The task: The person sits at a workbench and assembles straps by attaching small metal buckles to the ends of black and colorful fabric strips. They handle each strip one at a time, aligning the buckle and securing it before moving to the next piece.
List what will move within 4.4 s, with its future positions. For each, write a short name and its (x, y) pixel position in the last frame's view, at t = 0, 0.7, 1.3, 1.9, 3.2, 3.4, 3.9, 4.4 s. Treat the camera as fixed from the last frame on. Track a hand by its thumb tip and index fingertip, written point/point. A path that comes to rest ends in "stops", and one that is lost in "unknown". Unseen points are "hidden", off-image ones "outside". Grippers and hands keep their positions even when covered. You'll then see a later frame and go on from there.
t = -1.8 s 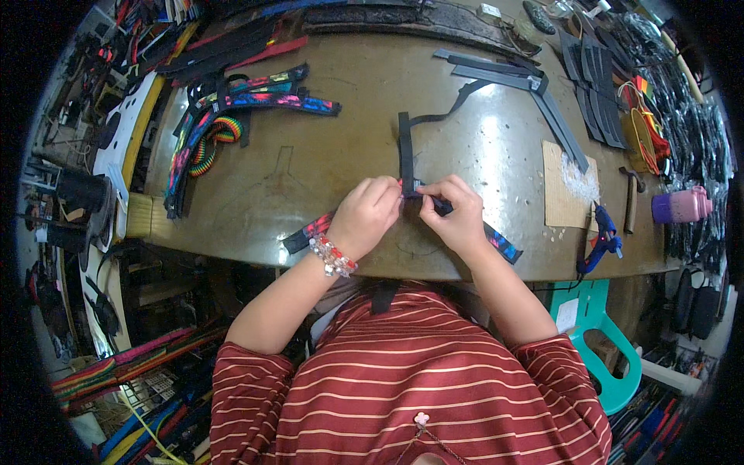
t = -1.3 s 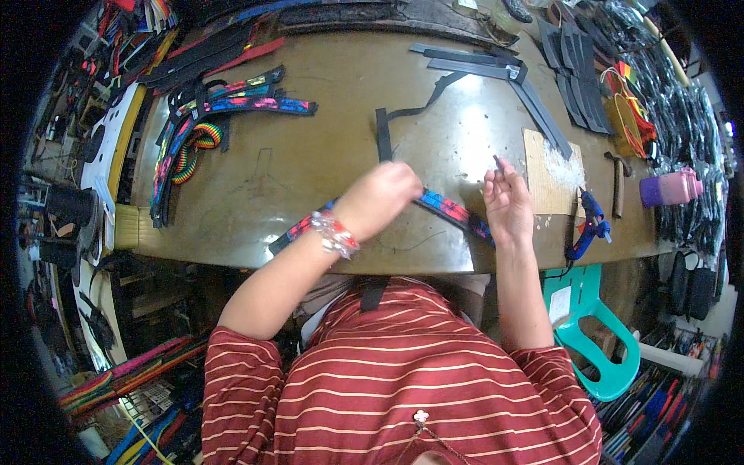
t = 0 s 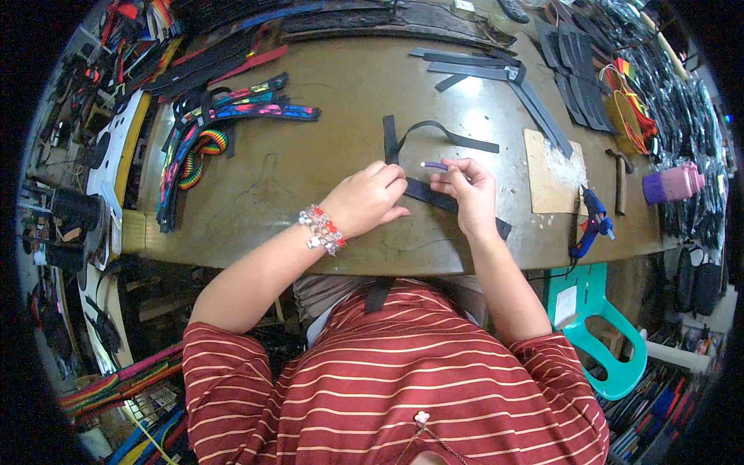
purple stick with glowing tip: (438, 166) (415, 190) (416, 172) (436, 145) (199, 297) (203, 230) (402, 171) (400, 184)
blue and pink patterned Y-strap: (396, 181) (394, 185) (392, 185) (511, 62) stops
blue and pink patterned Y-strap: (205, 117) (205, 117) (205, 117) (205, 117) (387, 183) stops
left hand: (396, 209)/(398, 188) (392, 203)/(386, 199) (392, 167)/(385, 165) (419, 277)/(414, 271) (375, 174)/(375, 169) (384, 180)/(384, 168) (379, 169)/(372, 170) (378, 203)/(373, 194)
right hand: (453, 167)/(445, 164) (425, 193)/(423, 186) (429, 170)/(427, 166) (447, 152)/(439, 145) (219, 271)/(214, 262) (230, 223)/(219, 215) (415, 172)/(416, 166) (409, 183)/(409, 177)

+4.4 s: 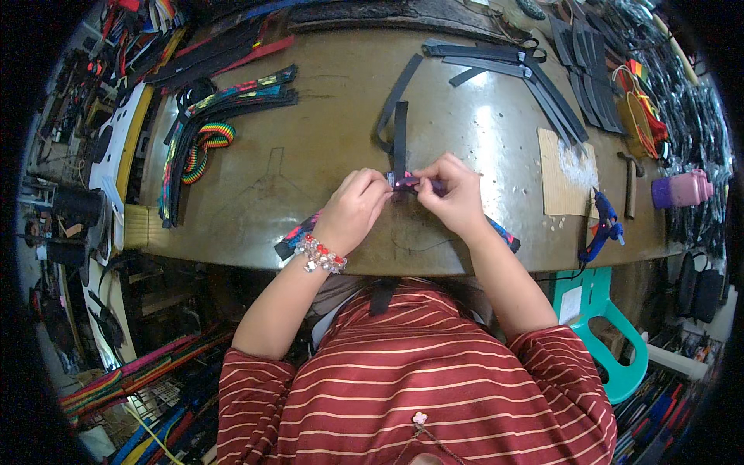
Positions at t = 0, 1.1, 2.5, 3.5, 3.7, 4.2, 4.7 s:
purple stick with glowing tip: (412, 181) (581, 133) (441, 147) (436, 149) (439, 144) (413, 181) (454, 144)
blue and pink patterned Y-strap: (400, 183) (421, 130) (396, 176) stops
left hand: (389, 200)/(384, 190) (387, 153)/(395, 149) (400, 160)/(394, 154) (406, 245)/(405, 236) (405, 205)/(396, 185) (388, 184)/(387, 180) (402, 194)/(396, 176)
right hand: (421, 180)/(420, 174) (593, 148)/(584, 136) (452, 148)/(447, 146) (446, 152)/(440, 150) (451, 147)/(445, 145) (425, 184)/(423, 175) (464, 147)/(452, 141)

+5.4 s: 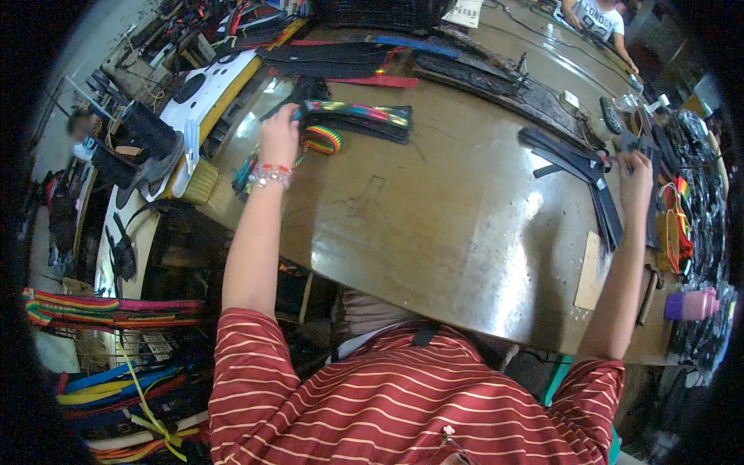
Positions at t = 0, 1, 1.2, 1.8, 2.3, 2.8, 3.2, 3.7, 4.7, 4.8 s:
purple stick with glowing tip: (616, 157) (529, 217) (508, 240) (505, 241) (495, 240) (535, 230) (638, 283) (499, 238) (533, 225) (531, 224)
teal, yellow and red patterned Y-strap: (298, 110) (489, 249) (489, 251) (484, 250) (483, 248) (485, 249) (518, 210) (480, 236) stops
left hand: (294, 124)/(296, 108) (489, 250)/(484, 241) (493, 238)/(485, 233) (444, 186)/(435, 186) (474, 233)/(468, 228) (478, 244)/(490, 228) (495, 217)/(504, 221) (486, 226)/(492, 222) (475, 272)/(479, 265) (483, 258)/(487, 250)
right hand: (619, 158)/(619, 153) (536, 223)/(533, 217) (517, 248)/(515, 243) (512, 246)/(509, 243) (505, 247)/(506, 244) (543, 239)/(538, 231) (645, 288)/(652, 276) (520, 233)/(513, 230) (538, 233)/(533, 227) (541, 232)/(536, 224)

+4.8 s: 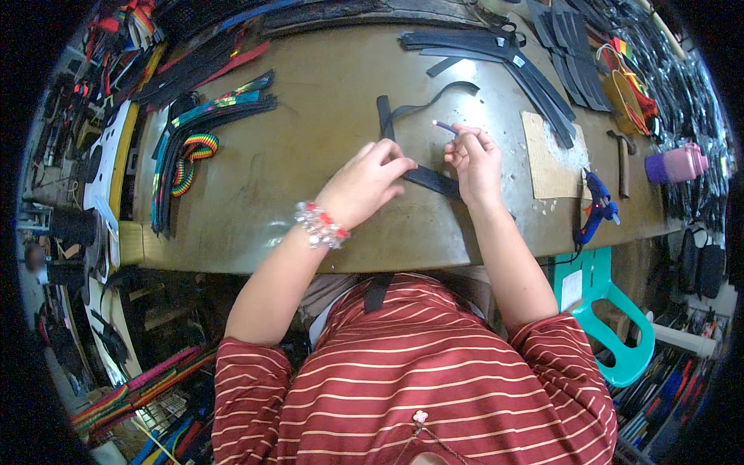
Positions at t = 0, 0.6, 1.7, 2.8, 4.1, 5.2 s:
purple stick with glowing tip: (448, 128) (412, 169) (417, 174) (496, 49) (430, 161) (407, 187)
teal, yellow and red patterned Y-strap: (393, 169) (396, 169) (406, 152) (491, 24) (499, 45) (499, 45)
teal and yellow patterned Y-strap: (172, 124) (172, 124) (172, 124) (172, 129) (400, 179) (397, 179)
left hand: (402, 186)/(403, 175) (388, 169)/(385, 167) (347, 181)/(343, 170) (183, 132)/(176, 110) (391, 162)/(384, 161) (388, 183)/(383, 176)
right hand: (461, 133)/(454, 126) (425, 169)/(425, 162) (429, 171)/(429, 167) (505, 44)/(506, 48) (438, 156)/(433, 153) (421, 190)/(420, 182)

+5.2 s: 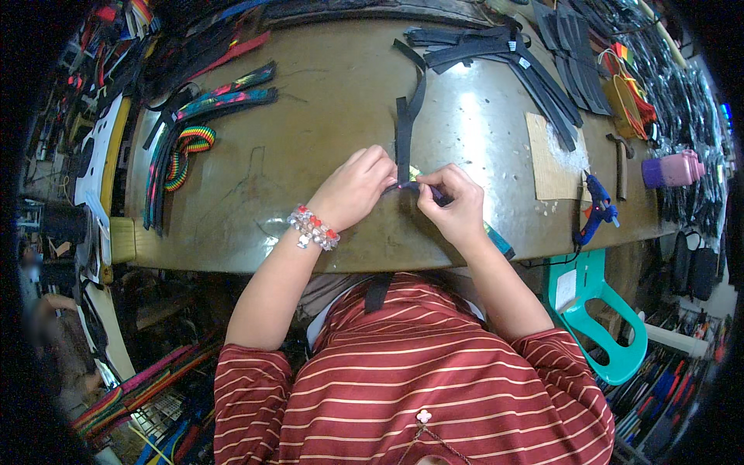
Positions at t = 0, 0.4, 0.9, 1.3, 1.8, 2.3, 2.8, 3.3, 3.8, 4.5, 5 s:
purple stick with glowing tip: (410, 185) (442, 156) (577, 138) (376, 191) (403, 143) (656, 181) (452, 132) (425, 144) (439, 140) (443, 139) (427, 157)
teal and yellow patterned Y-strap: (402, 177) (404, 174) (404, 174) (401, 175) (404, 173) (455, 92) (408, 155) stops
left hand: (391, 180)/(386, 174) (347, 120)/(351, 108) (402, 141)/(391, 119) (324, 217)/(317, 213) (239, 156)/(235, 147) (420, 102)/(428, 93) (412, 149)/(410, 136) (408, 135)/(399, 135) (408, 136)/(400, 129) (410, 170)/(411, 162) (398, 158)/(394, 158)
right hand: (425, 188)/(424, 180) (459, 155)/(450, 153) (585, 141)/(574, 126) (366, 191)/(366, 185) (426, 143)/(419, 138) (654, 192)/(651, 168) (466, 136)/(458, 135) (431, 147)/(434, 144) (450, 140)/(447, 141) (452, 140)/(449, 139) (441, 155)/(441, 155)

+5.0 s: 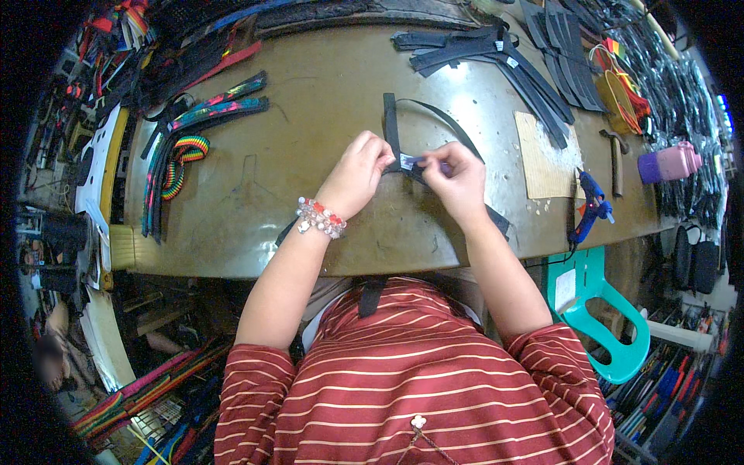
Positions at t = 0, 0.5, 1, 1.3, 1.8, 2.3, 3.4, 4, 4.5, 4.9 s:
purple stick with glowing tip: (416, 160) (459, 128) (411, 176) (412, 180) (377, 121) (329, 49) (409, 169) (429, 177) (409, 184) (461, 148)
teal and yellow patterned Y-strap: (395, 162) (395, 160) (399, 149) (404, 151) (502, 42) (503, 49) stops
teal and pink patterned Y-strap: (170, 127) (170, 127) (170, 127) (170, 127) (170, 127) (263, 115) (402, 179) stops
left hand: (387, 162)/(384, 162) (378, 182)/(364, 165) (339, 160)/(332, 130) (355, 171)/(355, 163) (236, 151)/(234, 154) (270, 131)/(269, 118) (385, 169)/(382, 167) (387, 185)/(386, 177) (384, 193)/(384, 186) (389, 177)/(397, 163)
right hand: (429, 158)/(429, 158) (465, 132)/(455, 126) (426, 174)/(423, 164) (427, 179)/(423, 168) (521, 68)/(520, 71) (355, 49)/(345, 31) (422, 175)/(423, 172) (436, 179)/(435, 178) (424, 193)/(425, 188) (472, 155)/(465, 148)

